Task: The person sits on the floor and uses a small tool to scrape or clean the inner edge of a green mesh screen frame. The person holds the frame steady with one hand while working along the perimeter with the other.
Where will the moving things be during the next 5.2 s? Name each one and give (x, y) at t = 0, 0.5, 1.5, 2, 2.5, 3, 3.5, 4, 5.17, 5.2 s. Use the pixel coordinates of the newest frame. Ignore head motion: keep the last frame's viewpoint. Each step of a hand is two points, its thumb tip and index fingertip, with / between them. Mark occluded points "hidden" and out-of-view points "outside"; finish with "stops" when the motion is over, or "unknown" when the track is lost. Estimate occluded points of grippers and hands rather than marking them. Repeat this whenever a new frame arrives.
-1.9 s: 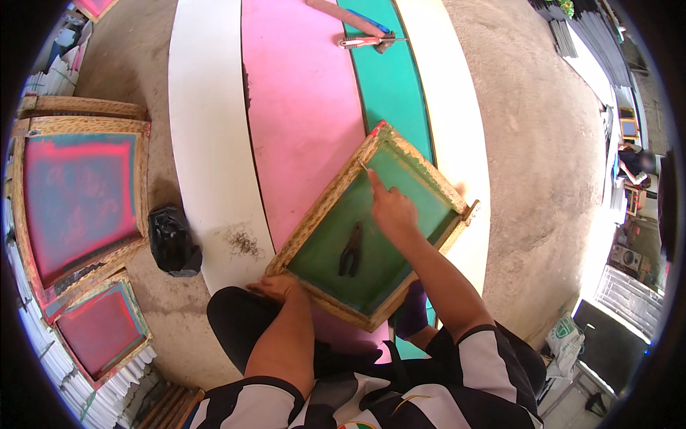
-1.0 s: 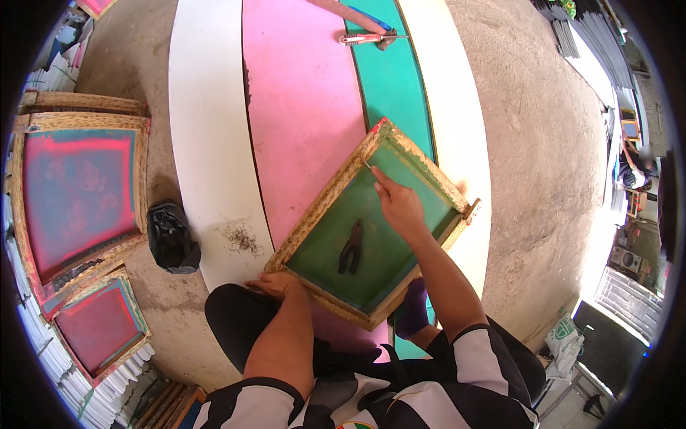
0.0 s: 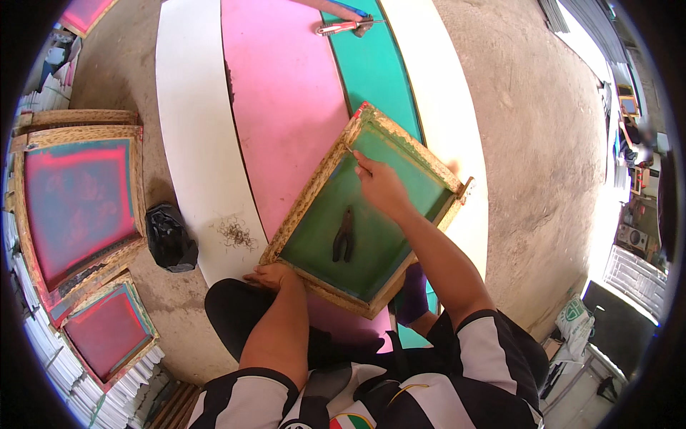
small thin metal scraping tool: (355, 154) (350, 152) (356, 146) (357, 147) (349, 145) (362, 146) (366, 141) (361, 146) (356, 139) (355, 140)
right hand: (361, 170)/(357, 149) (356, 168)/(354, 150) (366, 164)/(361, 146) (365, 165)/(360, 147) (355, 153)/(351, 142) (368, 158)/(365, 142) (369, 151)/(366, 137) (367, 160)/(364, 144) (367, 160)/(362, 140) (366, 160)/(361, 139)

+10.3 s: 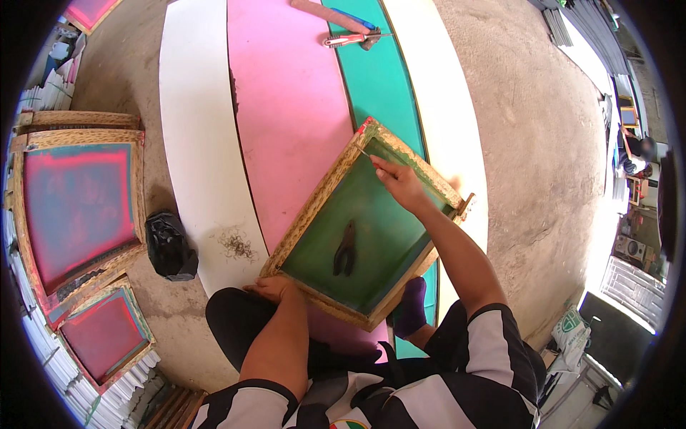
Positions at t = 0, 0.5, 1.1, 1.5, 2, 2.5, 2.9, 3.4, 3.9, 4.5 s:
right hand: (378, 170)/(372, 153) (385, 166)/(379, 150) (387, 169)/(383, 154) (385, 169)/(381, 155) (385, 168)/(382, 151) (380, 170)/(378, 151) (382, 163)/(380, 146) stops

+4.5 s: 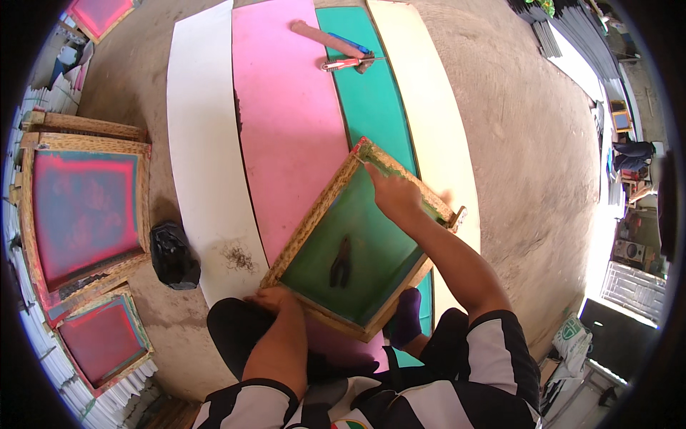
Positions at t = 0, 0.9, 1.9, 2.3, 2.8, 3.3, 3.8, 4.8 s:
small thin metal scraping tool: (363, 164) (372, 173) (354, 172) (361, 171) (358, 171) (362, 170) (359, 178) (350, 176)
right hand: (380, 184)/(371, 166) (377, 183)/(374, 164) (361, 187)/(359, 172) (368, 189)/(365, 173) (362, 186)/(359, 170) (370, 186)/(370, 168) (365, 195)/(363, 179) (356, 192)/(351, 172)

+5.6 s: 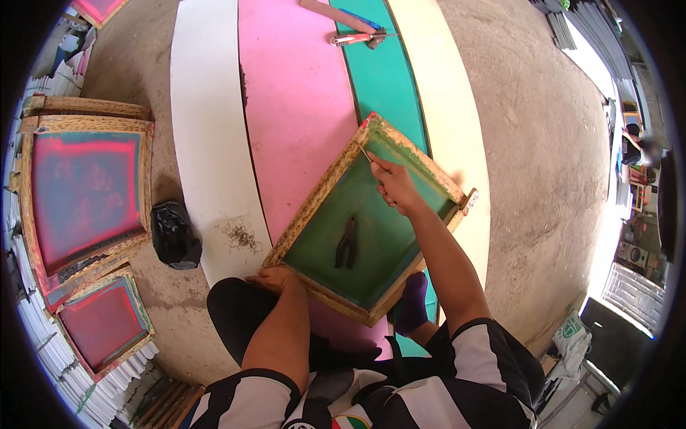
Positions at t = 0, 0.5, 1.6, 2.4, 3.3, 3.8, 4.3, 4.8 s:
small thin metal scraping tool: (369, 159) (373, 163) (370, 164) (369, 161) (363, 164) (371, 173) (359, 171) (373, 167)
right hand: (373, 169)/(369, 155) (372, 170)/(371, 155) (373, 173)/(370, 156) (373, 170)/(371, 158) (371, 186)/(369, 166) (366, 179)/(363, 165) (360, 179)/(359, 161) (377, 176)/(375, 161)

